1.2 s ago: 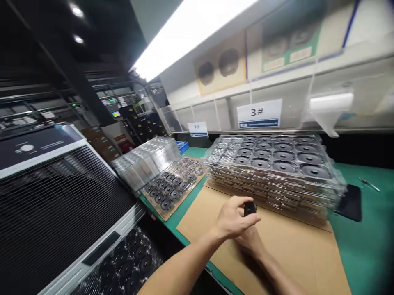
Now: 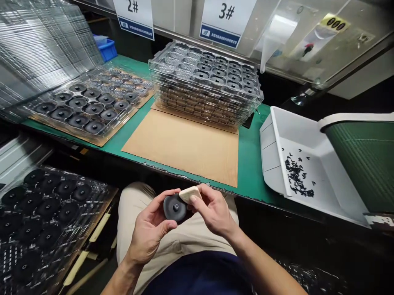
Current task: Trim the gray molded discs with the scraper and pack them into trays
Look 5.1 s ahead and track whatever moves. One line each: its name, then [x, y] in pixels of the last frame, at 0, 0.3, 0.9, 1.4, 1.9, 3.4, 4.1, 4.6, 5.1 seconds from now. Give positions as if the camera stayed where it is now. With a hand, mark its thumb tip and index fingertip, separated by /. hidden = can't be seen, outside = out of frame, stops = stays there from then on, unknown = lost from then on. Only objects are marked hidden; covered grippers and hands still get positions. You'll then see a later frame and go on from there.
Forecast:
cream wedge-shaped scraper: [190, 194] [186, 204] [184, 218] [183, 217] [200, 186] [190, 202] [188, 205] [172, 227] [168, 226]
gray molded disc: [175, 208] [168, 213] [170, 218] [168, 214] [160, 199] [174, 211] [179, 217] [175, 228] [174, 226]
left hand: [176, 221]/[174, 192] [161, 219]/[165, 192] [158, 208]/[168, 197] [157, 198]/[170, 194] [146, 187]/[164, 182] [169, 197]/[182, 195] [172, 200]/[184, 208] [176, 204]/[186, 214] [169, 206]/[178, 212]
right hand: [190, 201]/[189, 204] [188, 215]/[191, 222] [191, 219]/[196, 225] [189, 216]/[196, 222] [201, 189]/[208, 202] [192, 206]/[192, 209] [190, 209]/[189, 208] [185, 224]/[177, 219] [180, 218]/[175, 215]

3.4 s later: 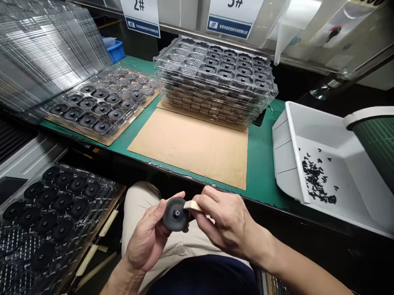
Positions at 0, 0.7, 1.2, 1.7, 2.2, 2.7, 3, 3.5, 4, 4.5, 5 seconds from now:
cream wedge-shaped scraper: [193, 206] [189, 209] [171, 231] [167, 230] [175, 214] [165, 228] [178, 214] [173, 213] [180, 210] stops
gray molded disc: [176, 214] [181, 220] [177, 232] [175, 230] [175, 225] [176, 233] [167, 210] [163, 209] [165, 214] stops
left hand: [170, 199]/[185, 197] [174, 202]/[186, 211] [178, 206]/[189, 218] [171, 209]/[180, 214] [168, 207]/[181, 210] [172, 206]/[181, 215] [156, 208]/[165, 191] [155, 215]/[160, 190] [155, 219]/[161, 195] [156, 216]/[164, 195] [157, 213]/[165, 194]
right hand: [195, 210]/[195, 213] [192, 213]/[192, 212] [187, 229]/[178, 222] [181, 223]/[176, 218] [184, 218]/[183, 213] [179, 226]/[174, 220] [183, 212]/[191, 218] [177, 218]/[182, 222] [185, 222]/[190, 230] [187, 220]/[193, 225] [186, 216]/[192, 220]

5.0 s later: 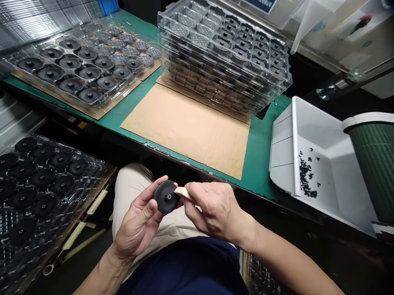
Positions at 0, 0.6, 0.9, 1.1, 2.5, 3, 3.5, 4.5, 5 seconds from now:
cream wedge-shaped scraper: [182, 193] [174, 203] [163, 207] [177, 202] [221, 154] [221, 154] [221, 154] [221, 154] hidden
gray molded disc: [167, 197] [171, 215] [168, 213] [170, 192] [187, 190] [192, 197] [199, 201] [223, 205] [271, 236]
left hand: [156, 196]/[164, 178] [166, 195]/[179, 198] [159, 194]/[174, 188] [166, 203]/[163, 175] [189, 192]/[182, 172] [189, 189]/[189, 177] [198, 205]/[203, 181] [203, 203]/[228, 200] unknown
right hand: [187, 201]/[192, 205] [184, 206]/[187, 207] [178, 206]/[179, 204] [179, 203]/[187, 209] [199, 189]/[196, 206] [201, 191]/[201, 210] [203, 202]/[206, 214] [229, 208]/[224, 202] [275, 241]/[270, 235]

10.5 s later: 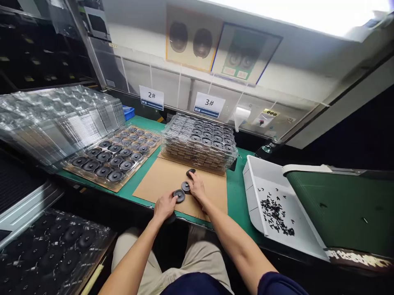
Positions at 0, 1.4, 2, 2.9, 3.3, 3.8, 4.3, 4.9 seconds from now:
cream wedge-shaped scraper: hidden [211, 204] [195, 223] [194, 227] [194, 232] [192, 232] [183, 236] [184, 225]
gray molded disc: [171, 217] [191, 219] [186, 222] [183, 228] [185, 228] [190, 241] [183, 246] [178, 234]
left hand: [177, 196]/[175, 194] [192, 224]/[187, 206] [186, 225]/[183, 208] [179, 217]/[183, 215] [181, 217]/[185, 216] [187, 223]/[196, 226] [179, 223]/[192, 231] [172, 223]/[180, 219]
right hand: [188, 179]/[189, 173] [211, 202]/[208, 200] [202, 224]/[195, 210] [198, 226]/[198, 230] [198, 227]/[199, 233] [199, 230]/[196, 230] [191, 232]/[187, 232] [187, 226]/[188, 230]

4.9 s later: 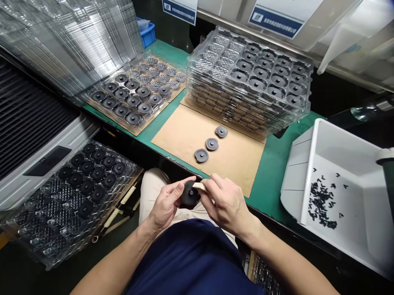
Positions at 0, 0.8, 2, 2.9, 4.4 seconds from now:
cream wedge-shaped scraper: [199, 186] [199, 188] [195, 184] [194, 186] [184, 184]
gray molded disc: [190, 194] [187, 190] [179, 190] [183, 191] [169, 183]
left hand: [184, 183]/[195, 179] [180, 187]/[187, 174] [168, 189]/[176, 172] [175, 188]/[182, 174] [168, 195]/[161, 168]
right hand: [202, 191]/[203, 193] [201, 193]/[202, 196] [196, 195]/[201, 200] [197, 192]/[204, 198] [186, 189]/[196, 196]

